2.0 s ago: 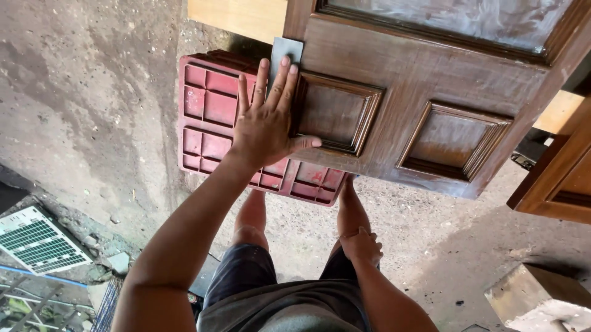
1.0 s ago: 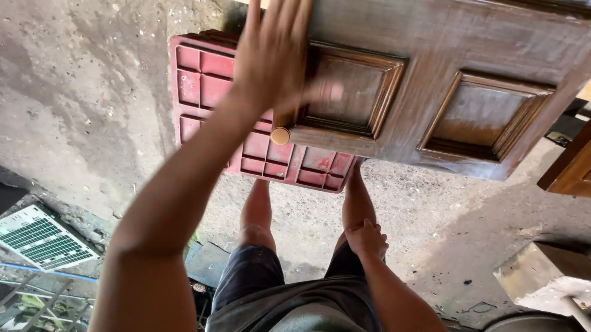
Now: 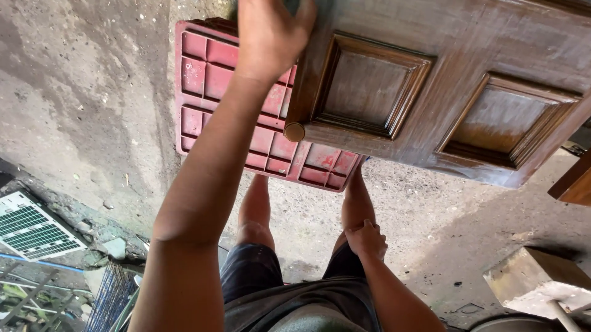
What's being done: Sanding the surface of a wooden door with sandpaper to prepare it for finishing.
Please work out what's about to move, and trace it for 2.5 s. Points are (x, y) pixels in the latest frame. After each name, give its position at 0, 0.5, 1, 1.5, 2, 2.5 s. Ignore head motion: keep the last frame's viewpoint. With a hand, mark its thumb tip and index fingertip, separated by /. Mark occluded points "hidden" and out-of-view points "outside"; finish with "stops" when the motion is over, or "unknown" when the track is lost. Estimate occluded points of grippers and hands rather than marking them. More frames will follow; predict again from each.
small folded gray sandpaper: hidden (299, 48) (292, 13) (291, 31) (290, 48) (289, 64)

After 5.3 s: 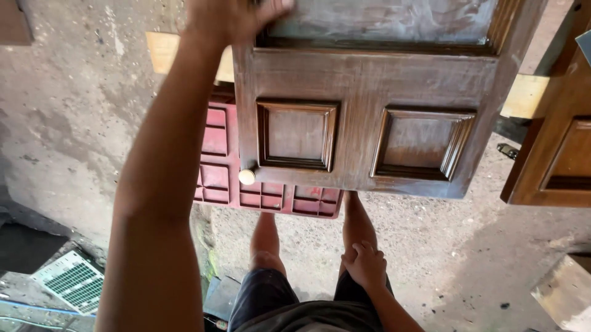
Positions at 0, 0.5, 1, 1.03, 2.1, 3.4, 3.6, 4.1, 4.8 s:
small folded gray sandpaper: hidden hidden hidden hidden (142, 307) (221, 269) (228, 259) (165, 147) outside
right hand: (346, 257)/(355, 245) (351, 254)/(357, 248) (352, 252)/(358, 243) (353, 251)/(358, 242) (142, 330)/(147, 300) (215, 268)/(223, 274) (227, 270)/(240, 270) (157, 157)/(175, 152) outside

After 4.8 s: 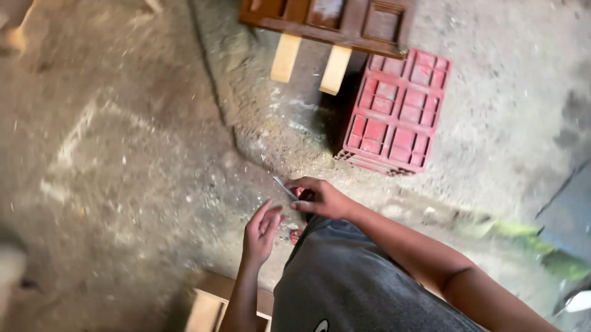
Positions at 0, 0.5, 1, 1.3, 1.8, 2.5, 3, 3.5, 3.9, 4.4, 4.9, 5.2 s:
small folded gray sandpaper: (285, 188) (264, 101) outside outside (374, 51) (399, 62) (393, 60) (404, 62) outside outside stops
left hand: (278, 217)/(275, 200) (258, 115)/(257, 102) outside outside (360, 49)/(378, 48) (382, 67)/(401, 61) (376, 66)/(397, 63) (382, 69)/(404, 65) outside outside outside outside
right hand: (291, 208)/(287, 187) (268, 112)/(275, 96) (303, 69)/(315, 71) (301, 67)/(313, 79) (267, 85)/(272, 97) (264, 90)/(261, 102) (258, 85)/(258, 94) (267, 94)/(264, 102) (251, 67)/(254, 83) (245, 56)/(253, 74) (250, 56)/(254, 73) (251, 55)/(255, 72)

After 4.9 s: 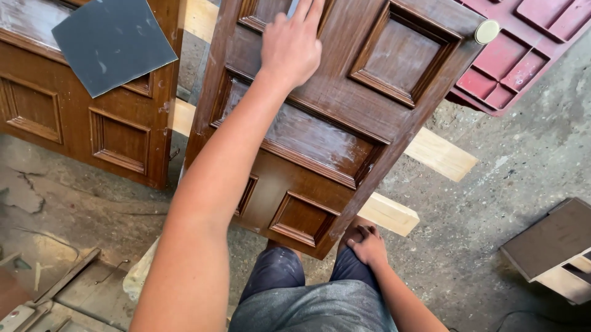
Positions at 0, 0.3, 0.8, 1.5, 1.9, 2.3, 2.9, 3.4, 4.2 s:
small folded gray sandpaper: (295, 7) (294, 1) (288, 1) (281, 1) (279, 3) (279, 7) (282, 5) (290, 2) (301, 5)
left hand: (311, 37)/outside (310, 32)/outside (270, 6)/(273, 1) (272, 7)/outside (273, 12)/(272, 6) (274, 26)/outside (280, 14)/outside (286, 13)/outside (298, 14)/outside

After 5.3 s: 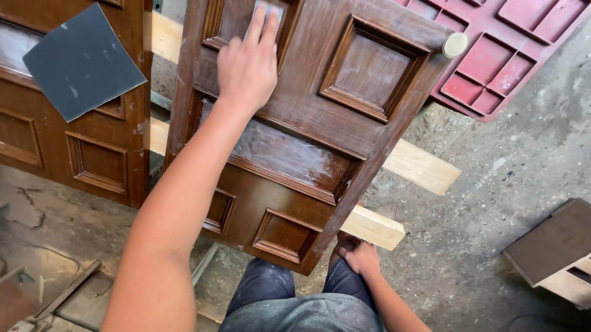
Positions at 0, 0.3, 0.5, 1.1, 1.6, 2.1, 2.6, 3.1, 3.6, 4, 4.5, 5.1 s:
small folded gray sandpaper: (268, 19) (269, 18) (260, 18) (345, 199) outside outside outside outside outside outside (391, 58) (331, 222)
left hand: (273, 48)/(274, 14) (274, 47)/(277, 8) (275, 39)/outside (336, 209)/(334, 200) (275, 170)/(238, 151) (267, 170)/(239, 156) (266, 169)/(237, 156) (267, 168)/(238, 155) (268, 166)/(238, 154) (269, 167)/(239, 153) (298, 172)/(267, 153) (329, 260)/(313, 230)
right hand: (339, 248)/(346, 239) (355, 249)/(369, 230) (371, 249)/(375, 241) (345, 230)/(358, 202) (358, 19)/outside outside outside outside outside outside (402, 82)/(379, 43) (346, 224)/(338, 216)

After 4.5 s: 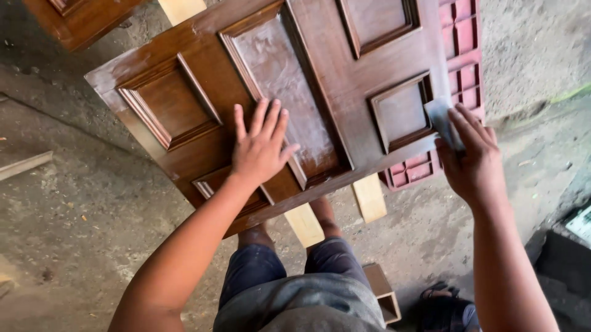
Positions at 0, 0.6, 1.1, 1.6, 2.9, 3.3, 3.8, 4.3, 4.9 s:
small folded gray sandpaper: (445, 123) (308, 202) (310, 166) (266, 82) (270, 91) (266, 79) (281, 91) (283, 89) (284, 60)
left hand: (298, 145)/(287, 111) (285, 232)/(284, 200) (314, 183)/(310, 155) (280, 101)/(267, 77) (335, 114)/(276, 83) (330, 101)/(272, 70) (347, 117)/(289, 83) (350, 118)/(290, 82) (361, 102)/(292, 58)
right hand: (437, 140)/(449, 109) (322, 210)/(317, 201) (312, 199)/(320, 171) (368, 208)/(378, 188) (383, 192)/(386, 176) (385, 193)/(386, 181) (384, 196)/(387, 184) (384, 200)/(387, 191) (386, 202)/(386, 200)

